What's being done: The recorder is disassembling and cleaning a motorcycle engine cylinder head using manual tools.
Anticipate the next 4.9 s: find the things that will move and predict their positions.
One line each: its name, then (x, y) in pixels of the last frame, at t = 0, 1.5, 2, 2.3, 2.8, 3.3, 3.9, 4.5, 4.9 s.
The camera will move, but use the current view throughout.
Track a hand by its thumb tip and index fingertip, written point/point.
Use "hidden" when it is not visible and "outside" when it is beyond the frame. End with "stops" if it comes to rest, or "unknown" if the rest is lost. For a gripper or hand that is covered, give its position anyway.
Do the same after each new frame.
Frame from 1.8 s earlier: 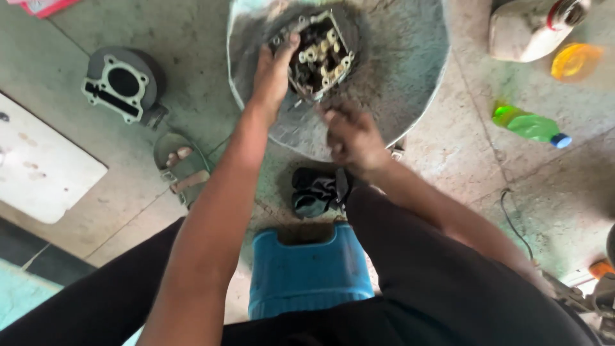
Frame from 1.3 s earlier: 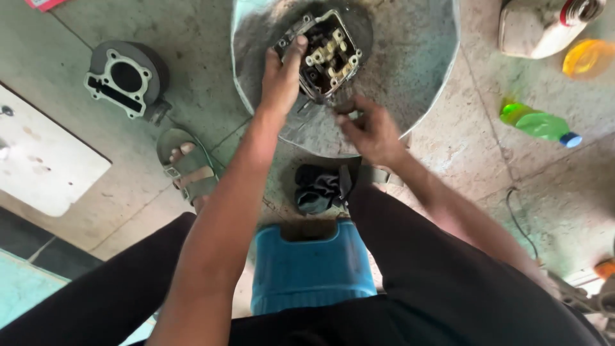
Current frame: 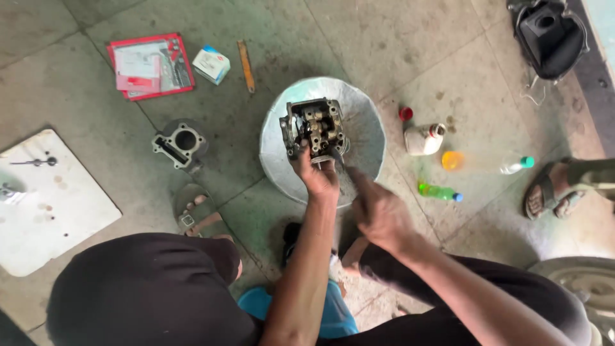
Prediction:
metal engine cylinder head: (314, 129) (324, 123) (310, 146) (304, 116) (293, 112) (282, 109) (293, 114) (298, 104) (306, 112)
dirty toothbrush: (344, 166) (353, 178) (361, 191) (369, 169) (355, 162) (344, 156) (345, 152) (351, 150) (360, 145)
left hand: (305, 146)/(305, 132) (317, 145)/(295, 132) (314, 163)/(291, 128) (297, 140)/(280, 126) (269, 137)/(278, 120) (269, 138)/(276, 114) (279, 140)/(288, 115) (282, 131)/(290, 106) (289, 136)/(300, 112)
right hand: (364, 197)/(353, 163) (367, 203)/(357, 162) (361, 216)/(357, 174) (369, 204)/(374, 173) (342, 153)/(346, 149) (353, 177)/(353, 150) (348, 172)/(351, 145) (351, 174)/(356, 149) (356, 168)/(363, 139)

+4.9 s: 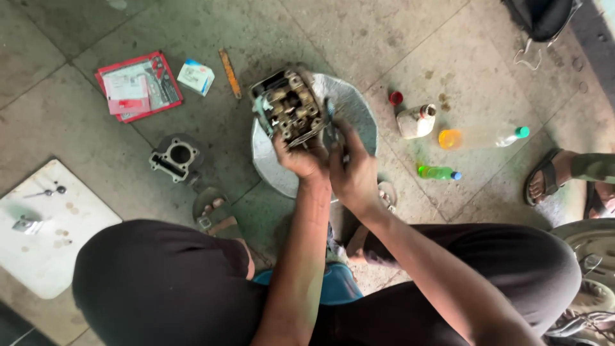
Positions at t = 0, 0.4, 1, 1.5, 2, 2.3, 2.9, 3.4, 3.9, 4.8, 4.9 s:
metal engine cylinder head: (288, 108) (285, 105) (325, 120) (304, 123) (285, 137) (300, 124) (287, 119) (292, 121) (292, 124) (299, 124) (300, 122)
dirty toothbrush: (335, 127) (335, 139) (365, 98) (360, 111) (356, 122) (354, 127) (347, 133) (343, 133) (342, 128) (346, 125) (348, 132)
left hand: (276, 131)/(283, 108) (272, 130)/(279, 106) (293, 132)/(304, 113) (271, 144)/(291, 124) (243, 152)/(277, 114) (256, 140)/(293, 104) (250, 151)/(277, 95) (254, 150)/(280, 104) (269, 150)/(266, 119) (262, 140)/(281, 107) (263, 136)/(280, 105)
right hand: (335, 149)/(337, 122) (335, 149)/(338, 121) (369, 96)/(349, 109) (362, 96)/(339, 129) (336, 148)/(341, 152) (354, 130)/(354, 120) (350, 147)/(350, 139) (344, 135)/(342, 127) (341, 135)/(342, 125) (344, 138)/(344, 132) (348, 139)/(349, 133)

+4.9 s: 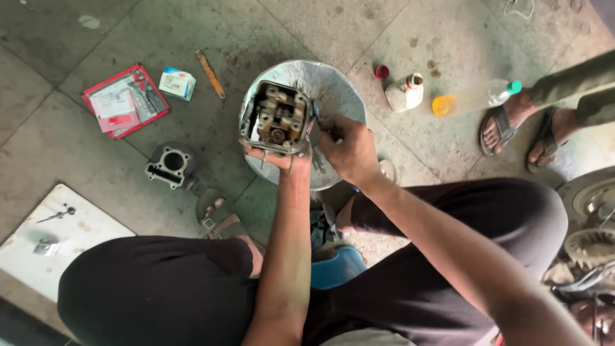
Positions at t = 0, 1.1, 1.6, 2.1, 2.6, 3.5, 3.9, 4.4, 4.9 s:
metal engine cylinder head: (278, 118) (282, 128) (285, 136) (288, 137) (283, 145) (272, 138) (275, 125) (278, 138) (289, 157)
dirty toothbrush: (324, 123) (332, 121) (334, 123) (333, 119) (318, 121) (310, 123) (312, 123) (319, 116) (327, 129)
left hand: (241, 139)/(256, 103) (251, 129)/(277, 113) (252, 137)/(272, 118) (253, 138)/(274, 121) (256, 140)/(278, 123) (253, 173)/(273, 155) (253, 140)/(277, 121) (249, 141)/(273, 124) (257, 150)/(281, 139)
right hand: (324, 131)/(325, 124) (326, 122)/(330, 123) (320, 128)/(327, 128) (322, 124)/(326, 123) (318, 124)/(320, 126) (318, 124)/(323, 125) (313, 124)/(319, 130) (319, 121)/(321, 120) (338, 131)/(328, 125)

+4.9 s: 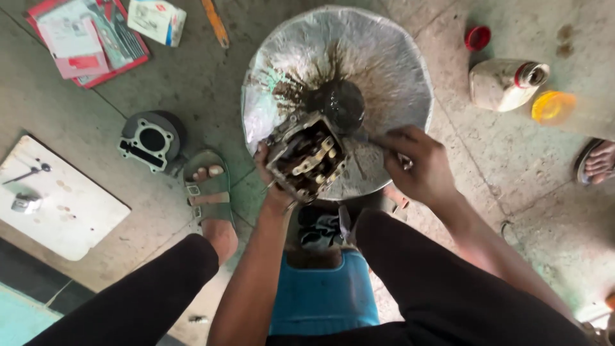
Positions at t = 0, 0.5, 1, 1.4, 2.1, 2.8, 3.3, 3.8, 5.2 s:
metal engine cylinder head: (306, 158) (339, 154) (324, 154) (318, 153) (327, 147) (338, 153) (339, 150) (343, 155) (330, 157)
dirty toothbrush: (373, 140) (382, 127) (379, 108) (390, 120) hidden hidden (377, 122) (377, 132) (375, 122)
left hand: (260, 140)/(300, 125) (302, 143)/(320, 142) (281, 132)/(316, 121) (277, 129)/(309, 120) (290, 131)/(320, 119) (294, 131)/(320, 125) (296, 123)/(329, 123) (309, 126)/(333, 116) (289, 130)/(326, 128)
right hand: (389, 149)/(377, 134) (387, 133)/(397, 129) (392, 121)/(383, 104) (411, 125)/(405, 121) (368, 120)/(380, 115) (395, 118)/(400, 114) (389, 126)/(390, 116) (386, 136)/(383, 127) (390, 127)/(388, 115)

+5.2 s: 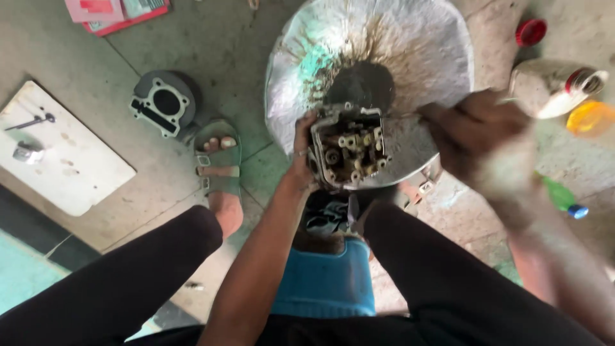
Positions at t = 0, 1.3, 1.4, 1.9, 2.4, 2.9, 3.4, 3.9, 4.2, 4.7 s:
metal engine cylinder head: (350, 147) (360, 151) (354, 144) (325, 135) (346, 151) (358, 143) (355, 155) (353, 144) (354, 139) (315, 131)
dirty toothbrush: (408, 115) (390, 128) (371, 116) (435, 91) (387, 127) (395, 124) (407, 128) (400, 126) (398, 137) (397, 119)
left hand: (312, 115)/(348, 117) (320, 111)/(354, 118) (325, 106)/(363, 116) (286, 109)/(326, 108) (311, 113)/(344, 119) (321, 111)/(357, 118) (324, 113)/(354, 117) (328, 122)/(341, 117) (339, 125)/(348, 118) (284, 126)/(288, 121)
right hand: (423, 123)/(424, 109) (397, 130)/(404, 122) (392, 124)/(378, 113) (471, 98)/(464, 89) (404, 131)/(407, 137) (419, 126)/(421, 118) (429, 130)/(427, 128) (419, 133)/(420, 125) (408, 148)/(406, 145) (410, 122)/(409, 119)

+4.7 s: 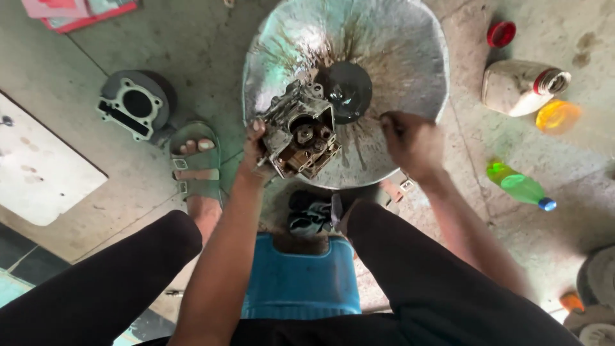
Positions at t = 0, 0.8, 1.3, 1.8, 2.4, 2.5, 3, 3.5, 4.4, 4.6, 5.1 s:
metal engine cylinder head: (299, 132) (329, 127) (327, 128) (320, 123) (309, 118) (311, 117) (303, 108) (303, 121) (317, 120) (319, 126) (325, 123)
dirty toothbrush: (379, 118) (393, 130) (394, 125) (375, 137) (369, 151) (373, 148) (401, 127) (390, 105) (363, 139) (381, 136) (375, 141)
left hand: (267, 127)/(271, 122) (299, 130)/(314, 94) (305, 125)/(318, 98) (301, 127)/(316, 88) (292, 121)/(309, 79) (291, 120)/(303, 85) (269, 99)/(282, 85) (284, 126)/(291, 85) (298, 133)/(295, 102) (300, 132)/(303, 98) (306, 135)/(313, 91)
right hand: (392, 121)/(391, 118) (412, 134)/(405, 129) (420, 118)/(419, 120) (397, 142)/(398, 134) (399, 156)/(402, 153) (391, 152)/(400, 152) (425, 130)/(430, 129) (405, 113)/(401, 117) (382, 137)/(385, 134) (393, 132)/(396, 128) (391, 131)/(391, 128)

